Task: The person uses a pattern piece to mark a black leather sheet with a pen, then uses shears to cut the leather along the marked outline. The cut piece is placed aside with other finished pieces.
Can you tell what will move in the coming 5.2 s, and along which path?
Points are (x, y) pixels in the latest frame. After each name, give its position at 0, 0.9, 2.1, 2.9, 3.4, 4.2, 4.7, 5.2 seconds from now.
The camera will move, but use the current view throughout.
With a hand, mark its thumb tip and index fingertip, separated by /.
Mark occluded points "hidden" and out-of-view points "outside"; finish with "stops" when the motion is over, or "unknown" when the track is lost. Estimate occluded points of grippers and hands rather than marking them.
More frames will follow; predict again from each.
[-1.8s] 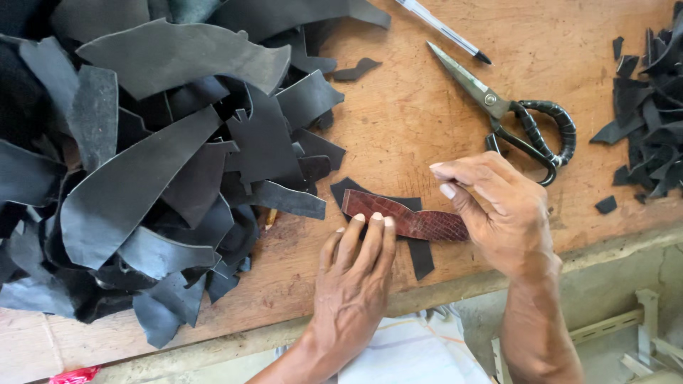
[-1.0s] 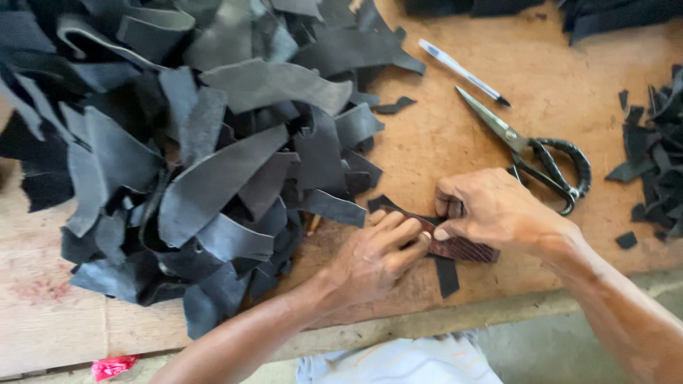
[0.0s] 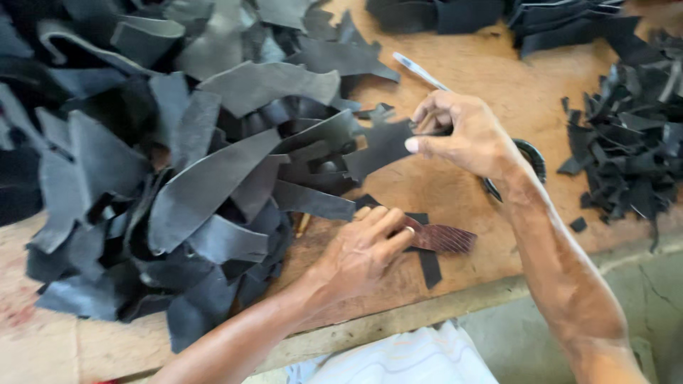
reddish-brown textured pattern piece: (420, 235) (465, 241) (466, 244) (465, 236) (461, 225) (451, 236) (427, 248) (430, 255)
jagged black leather scrap: (381, 147) (503, 201) (497, 233) (479, 229) (468, 221) (492, 230) (455, 149) (330, 165)
left hand: (401, 258)/(407, 241) (450, 243)/(464, 222) (456, 247)/(466, 226) (452, 241)/(462, 220) (455, 231)/(462, 208) (432, 241)/(448, 221) (411, 248)/(421, 232) (400, 257)/(407, 245)
right hand: (411, 147)/(414, 127) (523, 220)/(521, 191) (524, 266)/(528, 229) (502, 257)/(508, 231) (497, 249)/(508, 225) (528, 245)/(536, 241) (506, 166)/(511, 170) (320, 220)/(328, 191)

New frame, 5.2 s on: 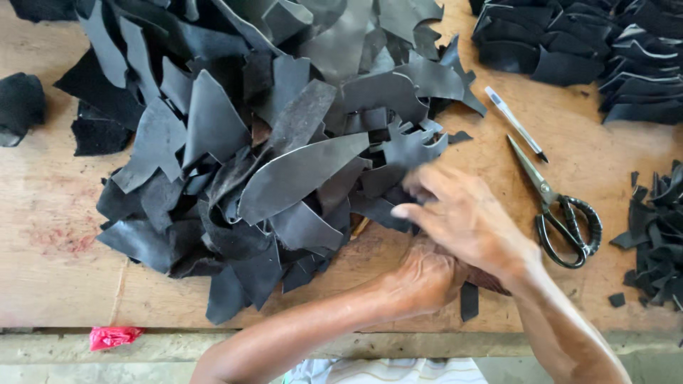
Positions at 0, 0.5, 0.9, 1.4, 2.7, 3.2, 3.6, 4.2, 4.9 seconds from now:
reddish-brown textured pattern piece: (480, 278) (477, 277) (475, 275) (478, 274) (492, 273) (506, 270) (513, 269) stops
dark tapered leather scrap: (339, 183) (339, 183) (372, 104) (432, 75) (479, 163) (504, 264) (492, 268) stops
large curved dark grey leather piece: (299, 176) (293, 155) (354, 13) (364, 91) stops
left hand: (447, 272)/(459, 262) (452, 271)/(461, 263) (458, 266)/(466, 255) (459, 266)/(466, 254) (478, 272)/(492, 254) (491, 271)/(510, 248) (501, 272)/(517, 250) stops
right hand: (398, 215)/(412, 189) (319, 208)/(339, 134) (380, 120)/(396, 105) (436, 108)/(440, 81) (485, 187)/(504, 164) (555, 281)/(558, 263) (547, 295)/(548, 281) stops

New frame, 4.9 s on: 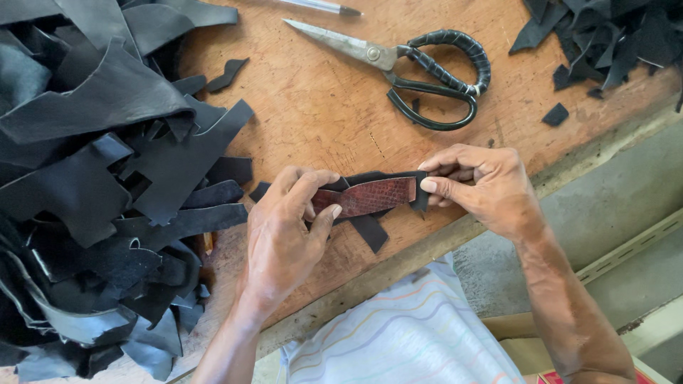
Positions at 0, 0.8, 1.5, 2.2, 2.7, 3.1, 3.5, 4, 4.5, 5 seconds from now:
left hand: (337, 213)/(333, 179) (328, 222)/(344, 200) (323, 257)/(356, 201) (343, 259)/(354, 204) (297, 254)/(301, 220) (243, 220)/(234, 205) (250, 215)/(239, 200) (240, 228)/(239, 198) (245, 227)/(240, 203) (311, 244)/(291, 209)
right hand: (429, 184)/(424, 168) (430, 180)/(425, 166) (427, 176)/(425, 165) (432, 191)/(417, 170) (374, 226)/(326, 200) (346, 217)/(321, 202) stops

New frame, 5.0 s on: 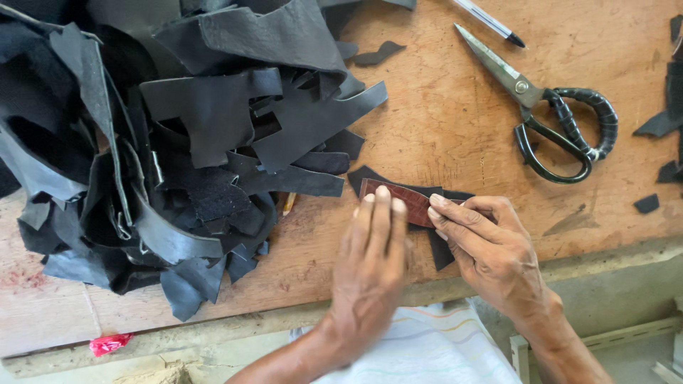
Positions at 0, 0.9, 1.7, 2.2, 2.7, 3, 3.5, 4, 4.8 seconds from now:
reddish-brown textured pattern piece: (425, 210) (425, 211) (417, 209) (414, 199) stops
clear ballpoint pen: (487, 18) (487, 18) (487, 18) (487, 18) (502, 5) (480, 105) (408, 162) (405, 169) (426, 147)
left hand: (400, 246)/(399, 206) (403, 270)/(430, 224) (409, 270)/(449, 222) (466, 283)/(458, 219) (464, 287)/(450, 222) (456, 285)/(444, 222) (453, 291)/(454, 231) (450, 287)/(451, 229) (446, 284)/(441, 230)
right hand: (444, 234)/(432, 208) (488, 223)/(478, 203) (531, 221)/(556, 198) (517, 176)/(532, 155) (491, 30)/outside (397, 175)/(406, 157) (352, 209)/(352, 193) (349, 201)/(351, 188) (364, 185)/(366, 176)

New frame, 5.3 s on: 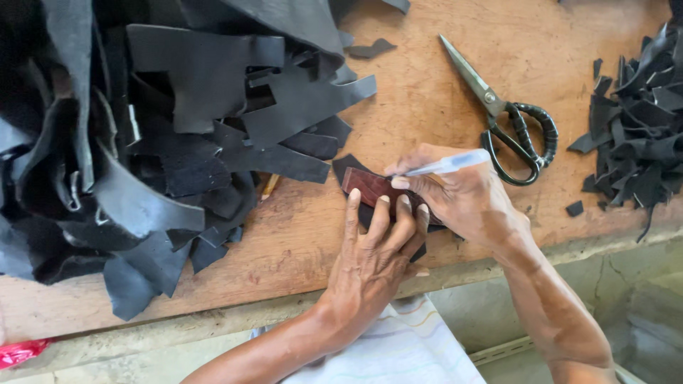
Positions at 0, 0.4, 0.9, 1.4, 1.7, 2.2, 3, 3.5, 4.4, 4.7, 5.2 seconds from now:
clear ballpoint pen: (440, 165) (475, 188) (421, 166) (418, 161) (409, 159) (411, 159) (469, 193) (484, 197) (483, 198) (483, 202) (519, 206)
left hand: (423, 269)/(421, 208) (429, 269)/(423, 208) (425, 270)/(421, 213) (420, 270)/(418, 215) (423, 271)/(424, 218) (423, 272)/(424, 217) (425, 270)/(424, 207) (429, 269)/(425, 207) (431, 268)/(430, 206) (437, 268)/(441, 205) (438, 270)/(446, 209)
right hand: (397, 181)/(401, 169) (426, 199)/(426, 186) (383, 179)/(384, 167) (369, 170)/(368, 160) (362, 175)/(363, 163) (370, 174)/(369, 160) (427, 194)/(426, 184) (436, 198)/(437, 190) (446, 197)/(447, 188) (451, 200)/(450, 188) (478, 204)/(479, 192)

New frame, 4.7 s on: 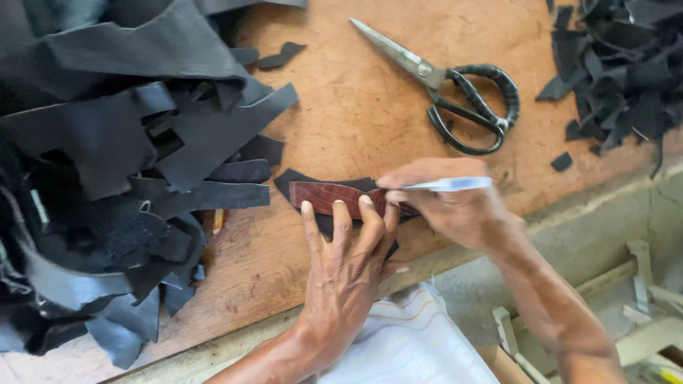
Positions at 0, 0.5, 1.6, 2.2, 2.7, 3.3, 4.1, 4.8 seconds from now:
clear ballpoint pen: (438, 186) (478, 181) (480, 189) (504, 204) (506, 208) (489, 245) (517, 235) (510, 233)
left hand: (406, 263)/(391, 200) (408, 265)/(399, 202) (408, 266)/(397, 202) (387, 259)/(397, 201) (398, 213)/(399, 209) (381, 213)/(390, 209) (390, 203)/(390, 201) (383, 205)/(390, 202)
right hand: (397, 194)/(392, 182) (428, 191)/(425, 179) (424, 196)/(425, 182) (457, 208)/(458, 197) (459, 216)/(458, 206) (423, 238)/(432, 229) (449, 230)/(458, 221) (442, 229)/(449, 220)

